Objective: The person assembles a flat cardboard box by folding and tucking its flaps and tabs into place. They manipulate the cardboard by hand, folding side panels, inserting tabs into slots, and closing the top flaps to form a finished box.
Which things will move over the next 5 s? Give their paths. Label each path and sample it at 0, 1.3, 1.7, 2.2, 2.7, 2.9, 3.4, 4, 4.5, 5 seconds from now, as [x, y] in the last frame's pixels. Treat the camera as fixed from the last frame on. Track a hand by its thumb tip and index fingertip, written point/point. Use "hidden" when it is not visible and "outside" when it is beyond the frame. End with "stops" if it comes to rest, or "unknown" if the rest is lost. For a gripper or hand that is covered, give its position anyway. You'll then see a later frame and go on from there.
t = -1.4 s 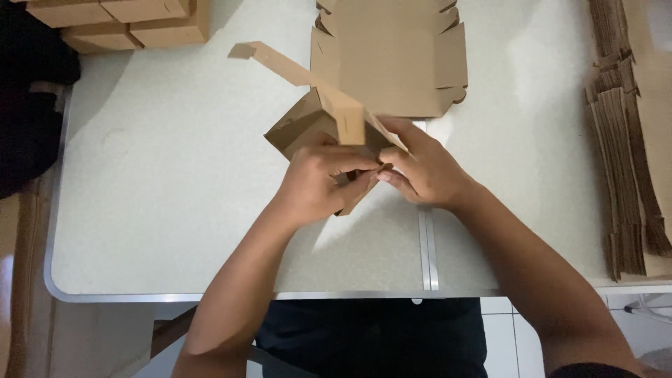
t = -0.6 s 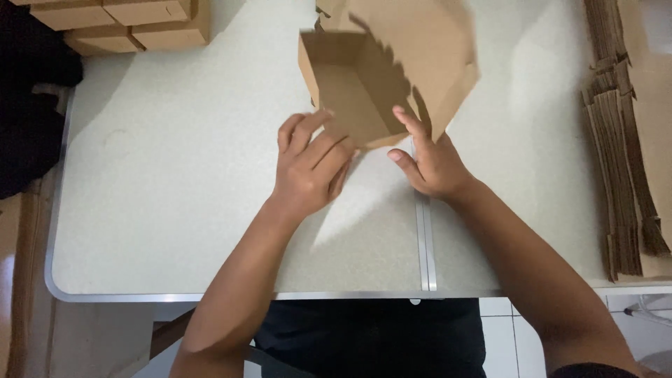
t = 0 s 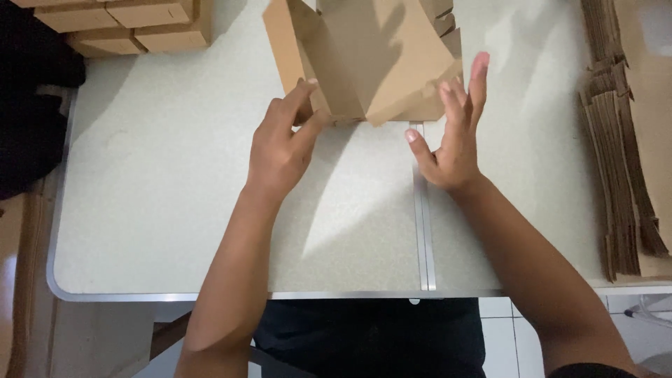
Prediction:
brown cardboard box with hinged lid: [362, 61] [373, 91] [353, 100] [362, 88] [385, 65] [378, 62] [375, 63] [377, 64] [380, 58] [376, 56]
left hand: [311, 121]/[314, 90] [307, 119]/[286, 84] [285, 109]/[279, 87] [316, 110]/[293, 84] [332, 129]/[318, 84] [312, 124]/[301, 83] [312, 122]/[305, 80] [309, 118]/[306, 96] [323, 120]/[316, 91] [314, 115]/[306, 87]
right hand: [413, 126]/[439, 84] [371, 178]/[372, 156] [412, 114]/[431, 83] [447, 107]/[464, 89] [459, 102]/[483, 86] [444, 112]/[469, 78] [426, 109]/[447, 70] [438, 111]/[451, 80] [443, 110]/[460, 71] [438, 107]/[447, 79]

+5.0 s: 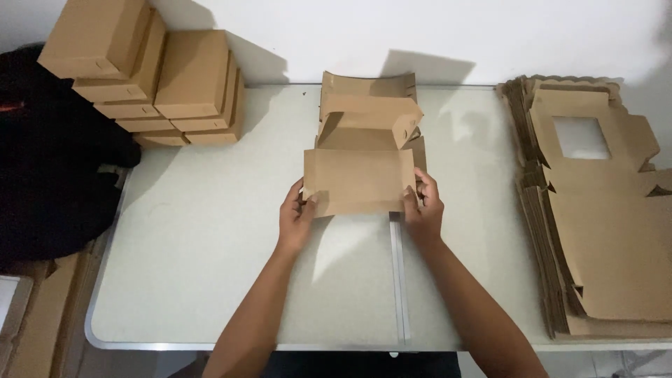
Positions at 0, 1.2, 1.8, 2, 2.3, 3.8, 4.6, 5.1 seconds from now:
brown cardboard box with hinged lid: [362, 155] [361, 170] [369, 171] stops
left hand: [315, 196]/[310, 175] [336, 206]/[316, 169] [359, 220]/[340, 184] [362, 220]/[342, 185] [361, 222]/[343, 183] [337, 213]/[335, 195] [335, 212]/[333, 195] [336, 224]/[330, 193]
right hand: [410, 192]/[415, 172] [412, 206]/[416, 189] [364, 222]/[389, 177] [358, 227]/[379, 183] [357, 227]/[379, 182] [402, 201]/[406, 198] [404, 202]/[407, 196] [402, 213]/[404, 196]

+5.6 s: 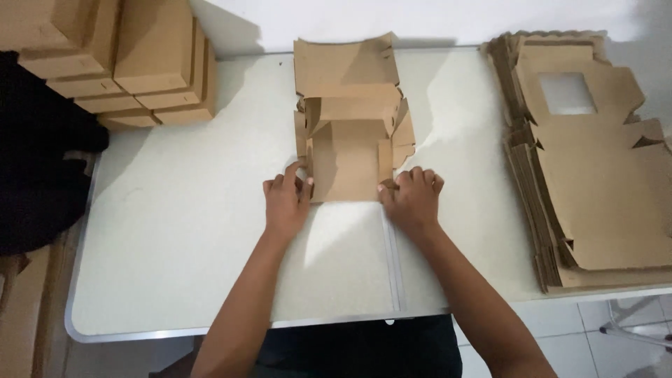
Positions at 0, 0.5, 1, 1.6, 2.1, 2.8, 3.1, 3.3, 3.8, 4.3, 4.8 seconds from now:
brown cardboard box with hinged lid: [350, 142] [349, 135] [339, 128] [346, 122] [354, 124] [352, 124] [356, 157] [354, 163] [364, 165] [351, 201] [353, 193]
left hand: [311, 181]/[304, 165] [304, 178]/[312, 170] [292, 175]/[281, 170] [301, 175]/[310, 189] [312, 181]/[308, 199] [311, 177]/[316, 189] [313, 183]/[316, 194] [310, 183]/[318, 189] [315, 190]/[316, 170] [312, 184]/[312, 178] [314, 184]/[308, 170]
right hand: [382, 190]/[398, 190] [385, 178]/[390, 183] [390, 171]/[385, 193] [398, 169]/[393, 187] [404, 164]/[399, 181] [386, 167]/[390, 173] [394, 174]/[396, 191] [390, 176]/[381, 187] [394, 177]/[427, 136] [395, 182]/[391, 155] [388, 174]/[393, 164]

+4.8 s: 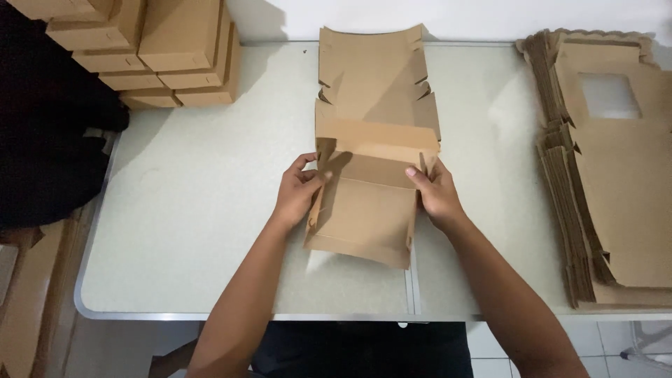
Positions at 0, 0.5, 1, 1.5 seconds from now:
brown cardboard box with hinged lid: [370, 189] [337, 151] [368, 128] [350, 115]
left hand: [330, 176]/[324, 162] [288, 157]/[287, 146] [321, 168]/[317, 149] [299, 158]/[305, 143]
right hand: [408, 171]/[413, 161] [396, 184]/[400, 150] [410, 171]/[423, 142] [393, 191]/[404, 151]

